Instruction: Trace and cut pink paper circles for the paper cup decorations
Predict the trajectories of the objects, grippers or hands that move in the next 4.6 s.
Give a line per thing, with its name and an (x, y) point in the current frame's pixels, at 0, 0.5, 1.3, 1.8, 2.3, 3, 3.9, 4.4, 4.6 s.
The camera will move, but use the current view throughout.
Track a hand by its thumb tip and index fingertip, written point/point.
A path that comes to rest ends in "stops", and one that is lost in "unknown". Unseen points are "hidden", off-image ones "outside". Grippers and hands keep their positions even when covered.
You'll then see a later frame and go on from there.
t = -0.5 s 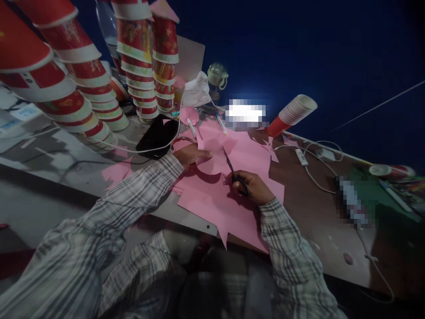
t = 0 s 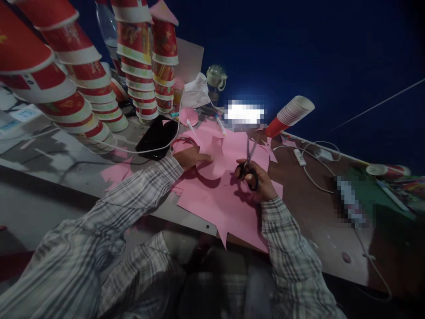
black-handled scissors: (248, 165) (243, 163) (249, 162) (243, 163) (239, 164) (238, 164) stops
pink paper circle: (214, 161) (220, 173) (230, 159) (224, 150) (224, 151) (223, 151) (218, 145) stops
right hand: (242, 174)/(237, 163) (231, 174)/(235, 161) (235, 167)/(243, 162) (239, 168)/(237, 163) (233, 169)/(231, 166) (235, 168)/(231, 166) (231, 171)/(231, 169) stops

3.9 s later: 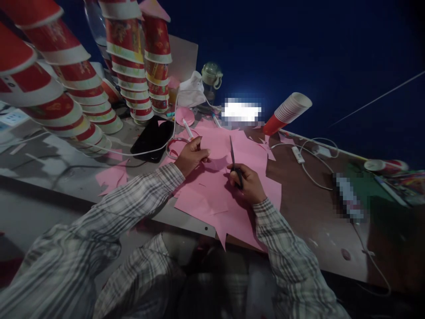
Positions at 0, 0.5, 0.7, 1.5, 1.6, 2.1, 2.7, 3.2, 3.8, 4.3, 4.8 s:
left hand: (212, 152)/(206, 149) (209, 150)/(202, 148) (209, 149)/(201, 147) (205, 147)/(201, 143) (206, 148)/(201, 144) (209, 154)/(204, 149) (209, 154)/(204, 148) (209, 142)/(200, 148) (206, 142)/(198, 150) (207, 144)/(198, 152) (211, 144)/(198, 153)

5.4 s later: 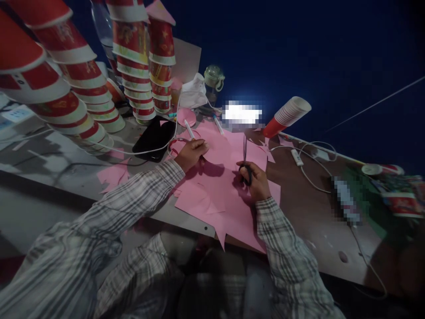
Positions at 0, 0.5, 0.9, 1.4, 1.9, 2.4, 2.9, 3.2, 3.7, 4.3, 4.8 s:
pink paper circle: (216, 150) (222, 159) (228, 165) (230, 163) (223, 152) (221, 151) (221, 152) (220, 152) (217, 147) (227, 154) (217, 155)
left hand: (213, 144)/(201, 152) (217, 154)/(205, 160) (227, 166)/(221, 165) (231, 175)/(225, 173) (225, 162)/(219, 171) (223, 160)/(217, 169) (223, 162)/(217, 170) (222, 162)/(217, 170) (215, 149)/(212, 157) (226, 162)/(221, 174) (220, 154)/(213, 157)
right hand: (239, 167)/(238, 165) (234, 171)/(238, 158) (235, 167)/(242, 159) (236, 167)/(245, 158) (241, 167)/(240, 161) (233, 171)/(231, 166) (234, 171)/(231, 167) (233, 171)/(231, 167) (244, 165)/(246, 161) (234, 167)/(240, 157) (239, 166)/(235, 161)

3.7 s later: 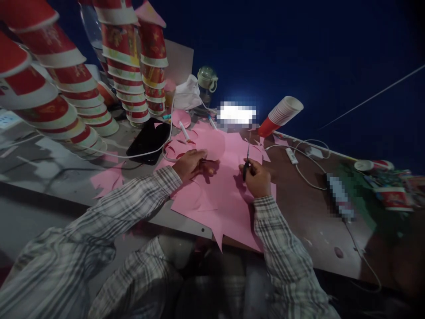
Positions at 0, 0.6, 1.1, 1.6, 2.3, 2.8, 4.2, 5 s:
black-handled scissors: (247, 160) (243, 161) (239, 162) (229, 165) (228, 166) (228, 167) (243, 163) (242, 163)
pink paper circle: (212, 148) (222, 156) (212, 156) (211, 152) (211, 153) (211, 154) hidden (225, 167)
left hand: (210, 151)/(207, 158) (221, 163)/(216, 175) (215, 155)/(208, 159) (215, 154)/(210, 150) (213, 156)/(211, 153) (215, 155)/(209, 154) unknown
right hand: (239, 165)/(242, 161) (229, 168)/(235, 158) (234, 167)/(231, 162) (225, 171)/(222, 168) (224, 172)/(221, 168) (224, 173)/(222, 169) (240, 168)/(250, 155) (236, 167)/(244, 152)

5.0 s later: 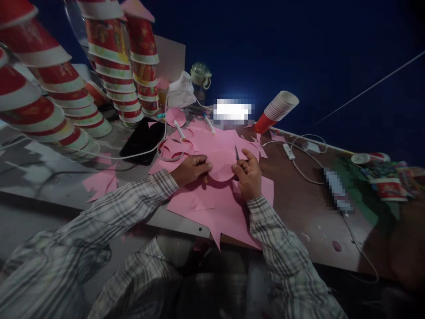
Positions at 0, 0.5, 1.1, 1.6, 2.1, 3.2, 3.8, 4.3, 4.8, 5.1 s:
pink paper circle: (221, 165) (222, 166) (221, 163) (218, 168) (215, 165) (215, 163) (214, 159) stops
right hand: (232, 165)/(240, 149) (238, 162)/(246, 149) (236, 165)/(245, 150) (234, 164)/(239, 150) (240, 165)/(247, 157) (240, 171)/(244, 166) (241, 162)/(237, 158) (234, 169)/(232, 158) (234, 168)/(232, 163) (229, 170)/(231, 166)

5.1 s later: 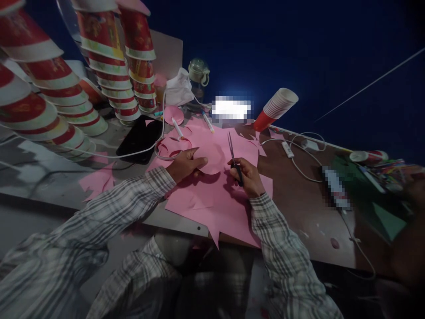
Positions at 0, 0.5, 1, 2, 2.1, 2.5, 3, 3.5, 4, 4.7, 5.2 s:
black-handled scissors: (234, 161) (229, 164) (230, 165) (227, 168) (228, 167) (228, 167) (235, 159) (238, 155) (235, 157) (227, 159) (227, 159)
pink paper circle: (211, 159) (210, 162) (211, 163) (210, 162) (210, 162) (210, 162) (209, 161) (209, 160) (191, 135) (182, 129) (192, 137)
pink paper scraps: (199, 194) (199, 194) (199, 194) (199, 194) (199, 194) (199, 194) (199, 194) (199, 194) (199, 194) (206, 187) (210, 263)
left hand: (211, 160)/(205, 163) (208, 160)/(204, 165) (209, 161)/(206, 166) (209, 160)/(203, 165) (209, 160)/(204, 165) (208, 160)/(202, 165) (210, 159)/(200, 164) (209, 159)/(201, 162) (189, 133)/(187, 133) (180, 126)/(176, 127) (191, 136)/(188, 137)
right hand: (227, 168)/(230, 165) (223, 174)/(225, 168) (225, 174)/(226, 167) (222, 176)/(224, 169) (222, 177)/(224, 169) (223, 176)/(224, 169) (229, 166)/(233, 158) (234, 166)/(243, 154) (235, 165)/(236, 158) (201, 188)/(206, 189) (233, 160)/(228, 161)

